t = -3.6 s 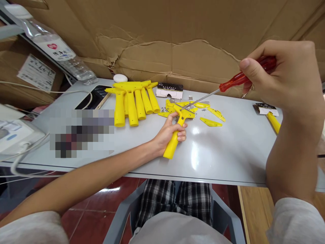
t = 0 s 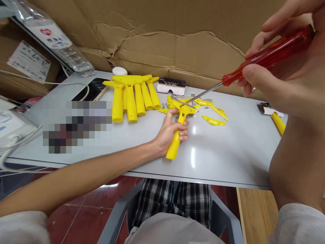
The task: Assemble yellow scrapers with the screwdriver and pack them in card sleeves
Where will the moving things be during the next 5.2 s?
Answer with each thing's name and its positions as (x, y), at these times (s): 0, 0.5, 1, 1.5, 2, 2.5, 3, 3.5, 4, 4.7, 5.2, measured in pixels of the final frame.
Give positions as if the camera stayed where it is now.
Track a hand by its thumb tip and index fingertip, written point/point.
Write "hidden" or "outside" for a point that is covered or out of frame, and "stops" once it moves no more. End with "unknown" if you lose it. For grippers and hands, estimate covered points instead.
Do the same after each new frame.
red-handled screwdriver: (241, 73) (253, 67) (248, 72) (247, 75) (247, 77) (246, 77) (245, 77) (247, 76) (246, 76) (246, 79) (241, 80)
right hand: (245, 72)/(254, 28) (246, 79)/(267, 29) (244, 74)/(256, 37) (241, 75)/(258, 45) (245, 79)/(253, 55) (241, 84)/(254, 55) (247, 77)/(249, 58) (246, 74)/(249, 56) (241, 85)/(252, 52) (247, 72)/(244, 55) (239, 86)/(239, 65)

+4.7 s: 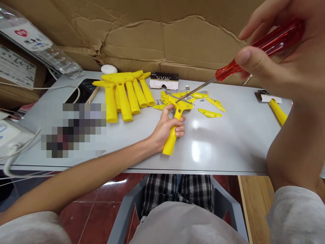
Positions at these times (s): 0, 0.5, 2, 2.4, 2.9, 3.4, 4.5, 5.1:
red-handled screwdriver: (236, 66) (231, 68) hidden (247, 116) (244, 118) (243, 119) hidden (253, 130)
yellow scraper: (174, 126) (173, 125) (174, 123) (187, 121) (177, 134) (183, 134) stops
left hand: (183, 125)/(174, 108) (183, 125)/(173, 108) (185, 122)/(181, 103) (182, 135)/(196, 117) (183, 133)/(182, 127) (185, 128)/(185, 124) (141, 146)/(146, 140) (140, 144)/(146, 141)
right hand: (234, 59)/(232, 39) (227, 74)/(228, 52) unknown

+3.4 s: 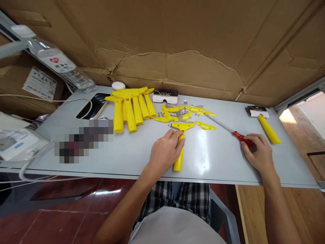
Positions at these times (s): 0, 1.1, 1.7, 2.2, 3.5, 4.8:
red-handled screwdriver: (232, 132) hidden (234, 142) stops
black and white card sleeve: (165, 96) (165, 96) (165, 96) (166, 94) (204, 160) (193, 167)
left hand: (182, 139)/(182, 135) (142, 154)/(147, 149) (141, 153)/(147, 150) (141, 153)/(146, 150) (173, 156)/(186, 150) (177, 151)/(192, 146)
right hand: (243, 142)/(244, 138) (196, 105)/(196, 105) (173, 102)/(174, 99) (174, 96)/(173, 96) (218, 169)/(212, 159) (206, 170)/(208, 169)

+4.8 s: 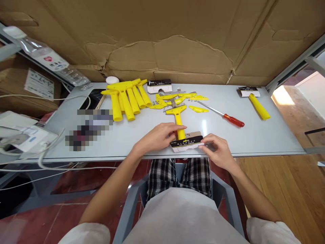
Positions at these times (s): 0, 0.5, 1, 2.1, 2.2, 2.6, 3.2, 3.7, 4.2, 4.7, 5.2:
yellow scraper: (179, 125) (181, 124) (183, 127) (193, 132) (194, 135) (184, 141) (181, 130) (185, 130) stops
black and white card sleeve: (187, 142) (185, 141) (182, 135) (196, 133) (197, 135) (183, 132) (183, 119) (185, 118) (185, 120) (184, 118) (182, 117)
left hand: (173, 133)/(186, 128) (169, 119)/(176, 111) (171, 120)/(180, 118) (187, 143)/(196, 141) (187, 144)/(197, 143) (175, 142)/(184, 139) (176, 124)/(181, 124) (177, 121)/(181, 119) (179, 123)/(188, 120) (179, 124)/(190, 118) (180, 121)/(185, 112)
right hand: (200, 145)/(200, 143) (197, 144)/(199, 145) (195, 136)/(195, 137) (197, 149)/(197, 148) (199, 153)/(198, 153) (184, 164)/(186, 163) (176, 149)/(182, 146) (182, 148)/(186, 145) (182, 151)/(186, 148) (182, 146)/(183, 140) (184, 150)/(185, 145)

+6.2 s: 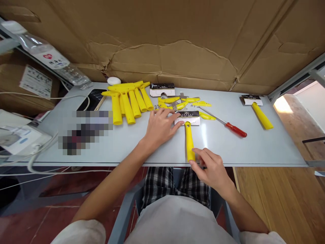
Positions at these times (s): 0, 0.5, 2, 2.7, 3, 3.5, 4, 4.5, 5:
yellow scraper: (189, 136) (188, 136) (188, 136) (185, 138) (182, 139) (199, 140) (248, 115) (254, 112) (257, 112)
black and white card sleeve: (187, 119) (186, 119) (186, 119) (183, 120) (182, 121) (194, 121) (241, 97) (249, 100) (249, 99)
left hand: (181, 122)/(179, 118) (165, 140)/(169, 135) (171, 142)/(172, 128) stops
right hand: (193, 159)/(192, 152) (200, 142)/(200, 126) (199, 141)/(201, 127) (186, 128)/(193, 127) (176, 134)/(183, 127) (198, 137)/(195, 127) (245, 111)/(243, 103) (249, 107)/(255, 104) (250, 112)/(256, 106)

